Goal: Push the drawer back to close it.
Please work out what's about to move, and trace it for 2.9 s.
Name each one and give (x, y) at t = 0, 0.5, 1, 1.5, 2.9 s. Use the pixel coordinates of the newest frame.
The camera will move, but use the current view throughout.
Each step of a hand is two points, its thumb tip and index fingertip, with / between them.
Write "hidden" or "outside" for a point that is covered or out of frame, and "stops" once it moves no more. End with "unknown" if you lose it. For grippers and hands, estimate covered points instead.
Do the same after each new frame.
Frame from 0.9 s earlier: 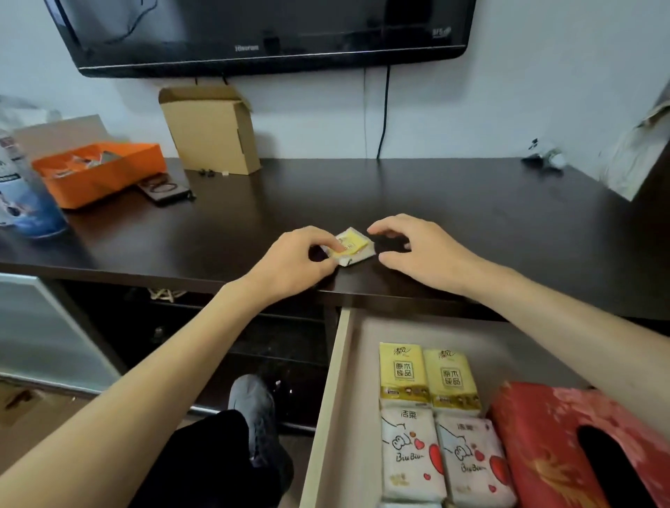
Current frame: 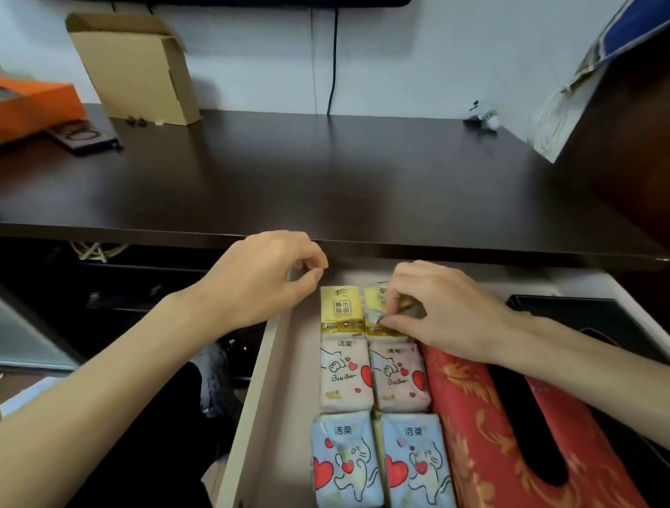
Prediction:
yellow and white tissue pack: (387, 301) (398, 314) (398, 314) hidden hidden
drawer with silver handle: (461, 408) (461, 408) (469, 411) (457, 318) (414, 293)
left hand: (322, 267)/(327, 269) (379, 409)/(386, 408) outside/(390, 502) (408, 365)/(382, 330) (349, 304)/(317, 258)
right hand: (380, 321)/(397, 317) (495, 452)/(473, 430) outside/(572, 430) (513, 365)/(508, 303) (502, 298)/(562, 273)

